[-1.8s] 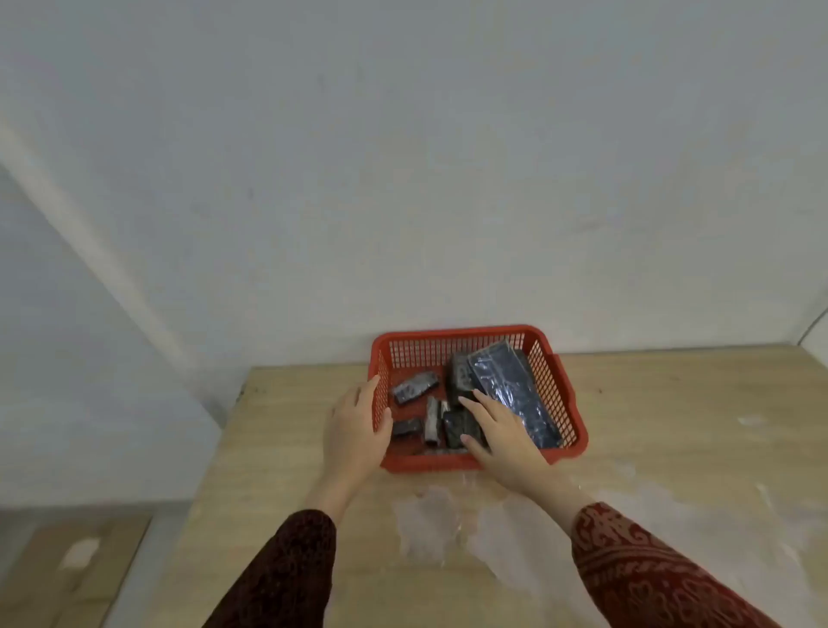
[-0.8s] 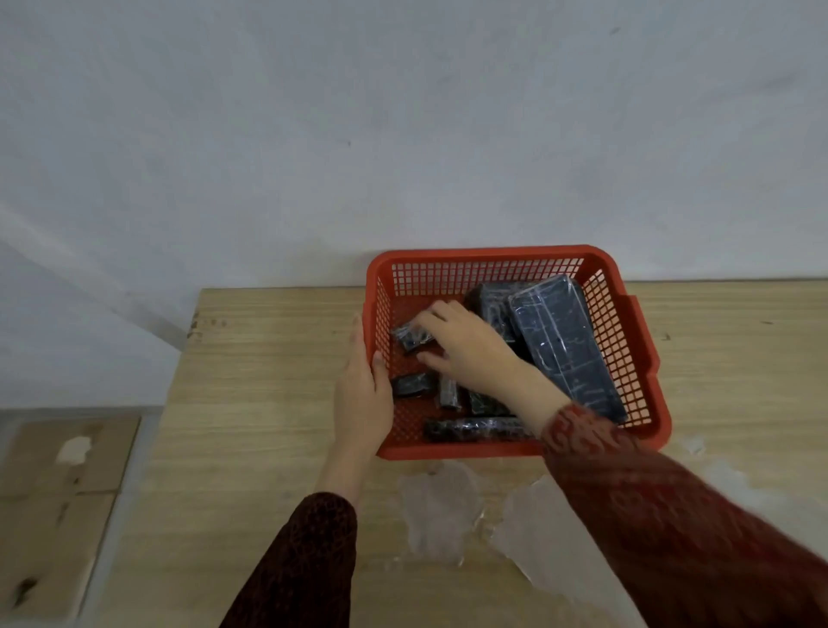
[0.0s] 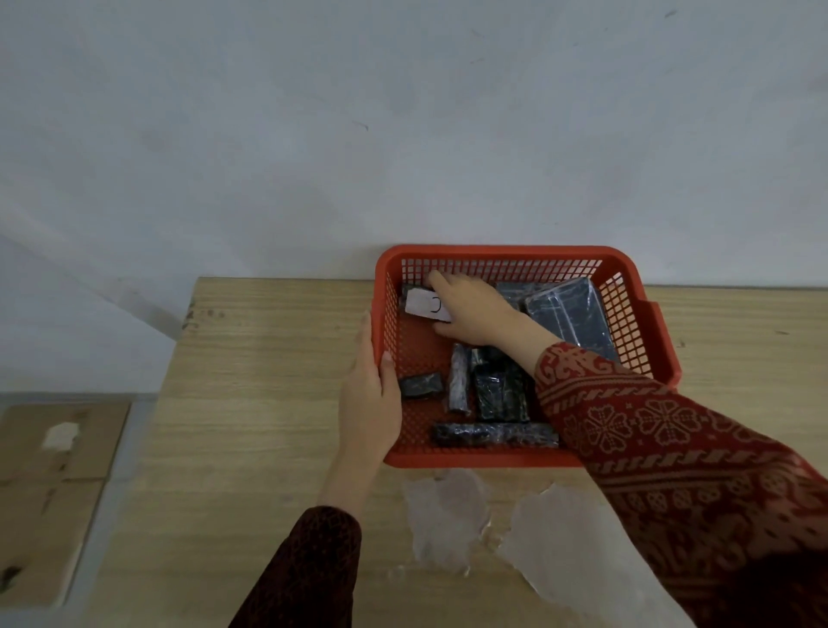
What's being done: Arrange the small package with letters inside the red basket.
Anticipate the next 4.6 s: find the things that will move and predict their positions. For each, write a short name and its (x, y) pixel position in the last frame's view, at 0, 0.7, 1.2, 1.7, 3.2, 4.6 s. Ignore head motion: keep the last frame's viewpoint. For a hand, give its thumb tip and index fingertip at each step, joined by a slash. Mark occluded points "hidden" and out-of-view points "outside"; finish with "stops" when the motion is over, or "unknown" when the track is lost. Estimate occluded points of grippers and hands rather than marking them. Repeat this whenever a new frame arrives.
small flat black package labeled C: (427, 304) (438, 317) (433, 330) (434, 304) stops
small slim black package labeled A: (459, 379) (459, 379) (459, 379) (459, 379) (427, 331) (431, 325)
tiny black package labeled A: (420, 385) (420, 385) (420, 385) (420, 385) (420, 385) (426, 360)
right hand: (439, 322)/(435, 287) (425, 319)/(447, 287) (452, 330)/(427, 315) (456, 340)/(434, 332) (445, 338)/(442, 313) (441, 370)/(433, 344)

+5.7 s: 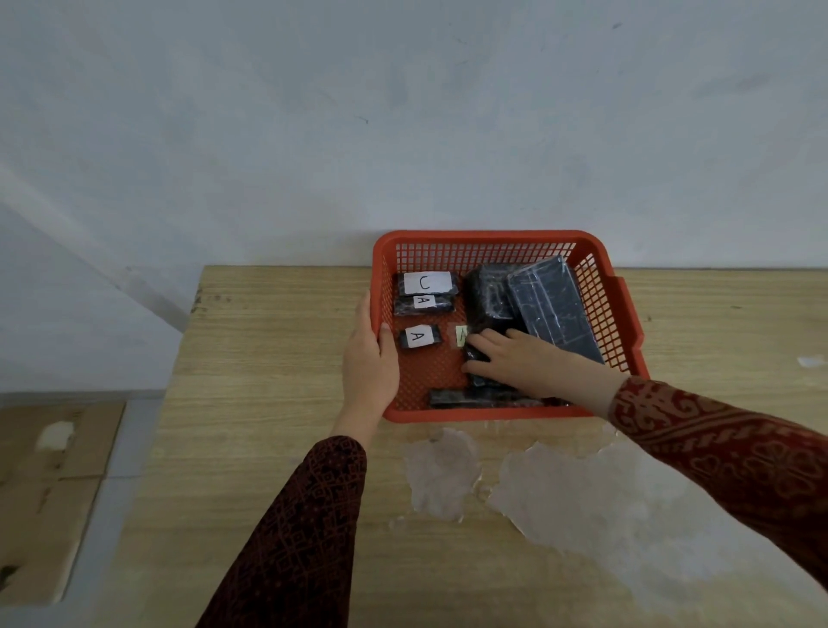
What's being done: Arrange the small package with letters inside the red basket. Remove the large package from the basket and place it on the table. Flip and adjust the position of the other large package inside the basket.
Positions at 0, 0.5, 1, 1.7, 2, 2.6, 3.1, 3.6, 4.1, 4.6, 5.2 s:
small square dark package labeled C: (481, 363) (466, 341) (467, 330) (442, 355) (435, 360) (421, 364) stops
long thin black package labeled B: (483, 398) (483, 398) (483, 398) (483, 398) (483, 398) (483, 398) (483, 398) (483, 398) (483, 398) (448, 401) (446, 405)
large long black package labeled A: (556, 315) (556, 315) (556, 315) (556, 315) (556, 315) (556, 315) (559, 312) (697, 398) (678, 508) (663, 519) (663, 519)
left hand: (385, 321)/(369, 287) (385, 321)/(370, 287) (383, 321)/(368, 288) (383, 322)/(367, 288) (383, 322)/(369, 288) (384, 319)/(372, 290) (466, 387)/(465, 369) (474, 415)/(466, 420) (474, 413)/(466, 422) (407, 382)/(398, 349) (407, 380)/(400, 351)
right hand: (510, 376)/(458, 357) (472, 334)/(459, 321) (468, 349)/(475, 326) (444, 362)/(457, 354) (435, 369)/(452, 369) (447, 363)/(459, 346) (528, 361)/(567, 296) (656, 434)/(734, 404) (638, 472)/(685, 438) (471, 408)/(465, 388) (462, 404)/(459, 400)

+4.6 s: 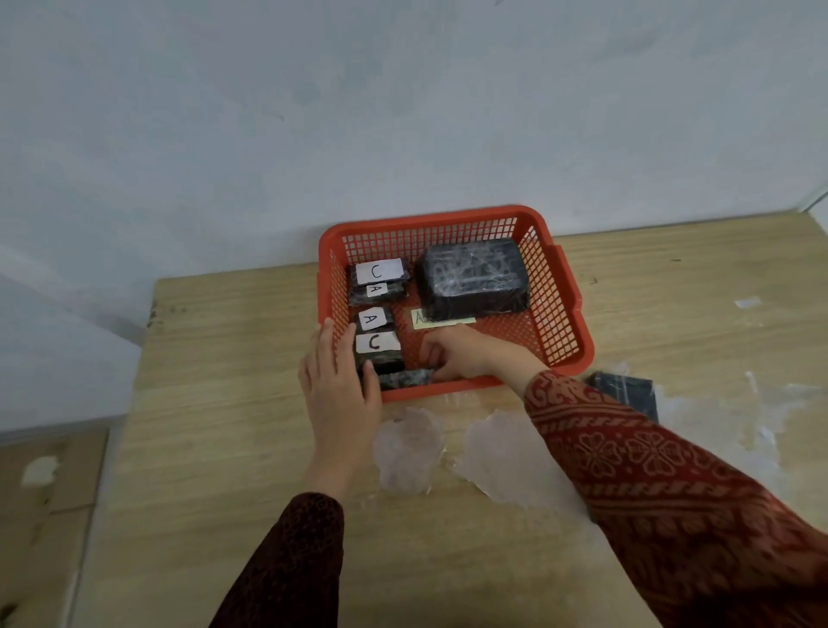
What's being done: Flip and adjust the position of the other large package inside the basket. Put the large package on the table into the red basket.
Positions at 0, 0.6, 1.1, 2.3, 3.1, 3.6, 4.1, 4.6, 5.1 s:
long thin black package labeled B: (410, 378) (407, 382) (410, 376) (478, 378) stops
large long black package labeled A: (626, 399) (626, 399) (626, 399) (626, 399) (626, 399) (626, 399) (626, 399) (626, 399) (634, 446)
large wide black package labeled A: (474, 277) (474, 277) (474, 277) (480, 276) (477, 389) (474, 357) (479, 281) (483, 265) (475, 270)
left hand: (364, 364)/(353, 333) (363, 361)/(354, 335) (364, 362)/(353, 335) (435, 266)/(417, 256) (454, 352)/(442, 299) (438, 360)/(432, 351) (445, 297)/(419, 279) (468, 304)/(441, 268) (503, 362)/(494, 346)
right hand: (433, 382)/(426, 365) (424, 380)/(422, 376) (417, 378)/(418, 368) (505, 311)/(521, 254) (481, 352)/(473, 288) (511, 335)/(525, 301) (524, 300)/(545, 269) (498, 326)/(514, 280) (594, 449)/(636, 426)

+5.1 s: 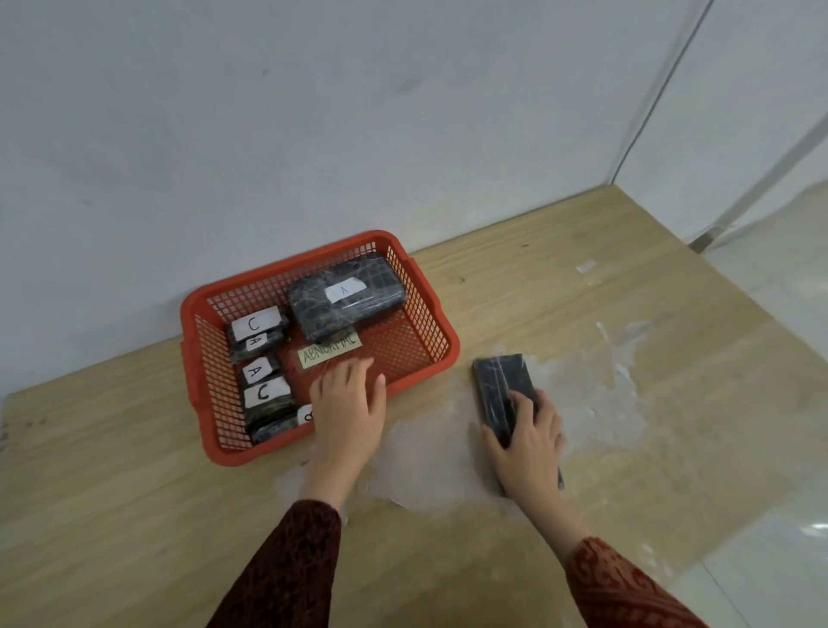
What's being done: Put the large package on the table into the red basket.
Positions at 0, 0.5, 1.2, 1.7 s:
large long black package labeled A: (512, 414) (532, 371) (359, 301) (362, 358)
left hand: (377, 376)/(371, 364) (379, 391)/(379, 388) (313, 404)/(311, 416) (309, 407)/(313, 419)
right hand: (482, 428)/(512, 397) (536, 374)/(522, 366) (362, 310)/(355, 290) (369, 354)/(357, 338)

